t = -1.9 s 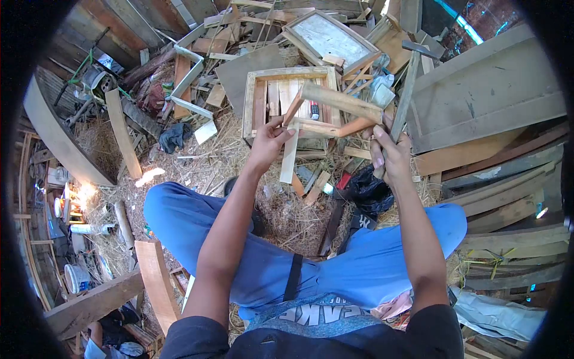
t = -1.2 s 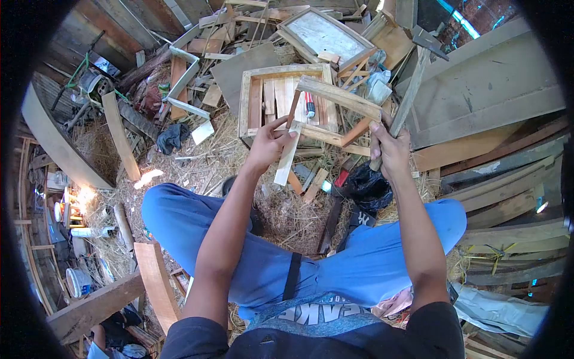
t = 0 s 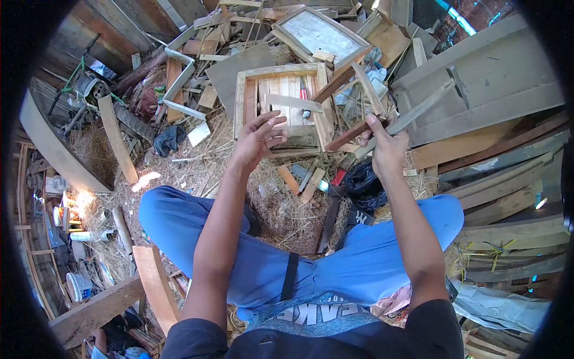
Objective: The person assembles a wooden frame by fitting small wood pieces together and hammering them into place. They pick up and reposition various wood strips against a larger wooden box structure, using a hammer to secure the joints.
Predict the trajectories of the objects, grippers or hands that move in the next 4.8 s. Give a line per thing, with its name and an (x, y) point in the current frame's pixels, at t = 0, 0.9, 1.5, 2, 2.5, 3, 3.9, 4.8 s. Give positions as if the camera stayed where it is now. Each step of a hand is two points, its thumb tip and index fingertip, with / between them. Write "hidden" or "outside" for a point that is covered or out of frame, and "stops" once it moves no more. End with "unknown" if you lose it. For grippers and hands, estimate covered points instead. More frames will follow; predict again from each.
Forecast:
small wooden frame with a protruding pale strip: (345, 108) (317, 122) (317, 125) (318, 124) (325, 127) (330, 129) (329, 121) (318, 119)
hammer with a long wooden handle: (415, 113) (377, 129) (378, 124) (380, 122) (382, 122) (381, 137) (392, 114) (381, 113)
left hand: (270, 116)/(278, 111) (279, 115)/(271, 103) (265, 110)/(278, 112) (266, 109)/(280, 113) (280, 116)/(284, 114) (290, 134)/(295, 120) (292, 121)/(287, 107) (283, 117)/(277, 110)
right hand: (368, 114)/(372, 111) (363, 121)/(357, 124) (367, 118)/(361, 121) (368, 115)/(362, 121) (372, 114)/(366, 120) (376, 114)/(373, 119) (378, 111)/(369, 117) (363, 114)/(358, 121)

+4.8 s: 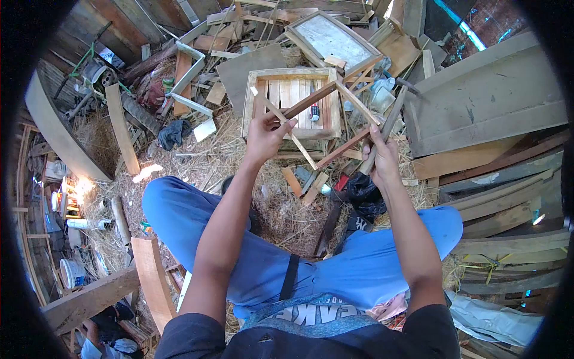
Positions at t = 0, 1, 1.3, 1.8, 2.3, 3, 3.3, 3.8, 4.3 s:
small wooden frame with a protruding pale strip: (328, 124) (330, 123) (327, 123) (327, 123) (335, 119) (332, 114) (339, 113) (322, 110) (324, 108)
hammer with a long wooden handle: (390, 122) (392, 122) (393, 116) (394, 116) (403, 119) (404, 111) (408, 110) (372, 75) (342, 133)
left hand: (294, 119)/(288, 111) (296, 123)/(288, 107) (297, 126)/(289, 112) (297, 125)/(287, 117) (302, 126)/(294, 106) (293, 121)/(290, 103) (281, 115)/(284, 100) (287, 142)/(293, 141) (291, 144)/(295, 140)
right hand: (372, 122)/(367, 128) (374, 123)/(365, 126) (369, 126)/(361, 127) (370, 126)/(362, 126) (379, 121)/(371, 122) (376, 124)/(369, 120) (383, 118)/(375, 114) (355, 103)/(355, 105) (356, 166)/(357, 162)

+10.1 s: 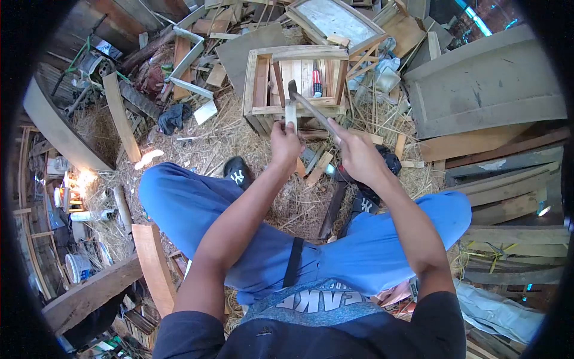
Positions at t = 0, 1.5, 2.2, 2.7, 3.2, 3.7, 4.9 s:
small wooden frame with a protruding pale strip: (309, 80) (346, 81) (349, 84) (352, 91) (353, 101) (349, 109) (352, 91)
hammer with a long wooden handle: (320, 117) (401, 72) (396, 71) (394, 75) (406, 89) (401, 105) (410, 85)
left hand: (291, 118)/(292, 118) (294, 106)/(298, 105) (294, 107)/(299, 107) (293, 112)/(298, 113) (278, 85)/(283, 89) (289, 90)/(290, 84) (271, 84)/(280, 85)
right hand: (344, 140)/(331, 119) (394, 93)/(390, 94) (385, 102)/(383, 102) (383, 100)/(378, 104) (393, 94)/(387, 103) (397, 94)/(389, 103) (392, 91)/(384, 94)

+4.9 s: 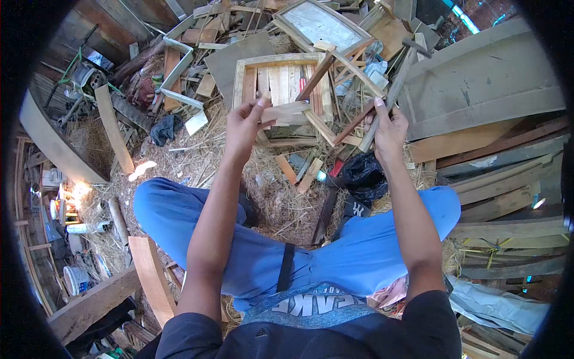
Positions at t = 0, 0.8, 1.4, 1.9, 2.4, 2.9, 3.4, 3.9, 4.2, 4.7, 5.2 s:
small wooden frame with a protruding pale strip: (337, 99) (280, 81) (270, 84) (279, 78) (289, 80) (289, 75) (290, 76) (284, 80) (290, 83) (295, 94) (297, 92)
hammer with a long wooden handle: (396, 90) (341, 75) (321, 81) (328, 90) stops
left hand: (257, 95)/(267, 96) (256, 116)/(251, 108) (256, 122)/(246, 114) (265, 118)/(260, 109) (279, 121)/(273, 110) (280, 122)/(274, 112) (282, 121)/(276, 111) (278, 122)/(269, 113) (271, 124)/(265, 112) (272, 136)/(267, 122) (272, 137)/(267, 123)
right hand: (377, 97)/(370, 100) (341, 93)/(340, 94) (322, 97)/(330, 87) (350, 98)/(354, 93) (376, 175)/(374, 175) (374, 179)/(373, 178) (374, 175)/(372, 174) (378, 171)/(378, 171) (372, 145)/(375, 142) (293, 114)/(292, 110) (280, 107)/(280, 104)

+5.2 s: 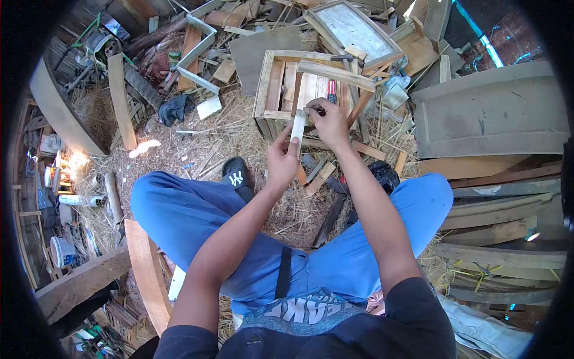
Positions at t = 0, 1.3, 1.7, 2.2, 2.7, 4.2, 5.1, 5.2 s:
right hand: (309, 106)/(309, 103) (308, 106)/(308, 104) (308, 107)/(307, 105) (308, 108)/(307, 107) (309, 108)/(309, 105) (307, 108)/(306, 106) (319, 108)/(317, 101) (331, 103)/(329, 95)

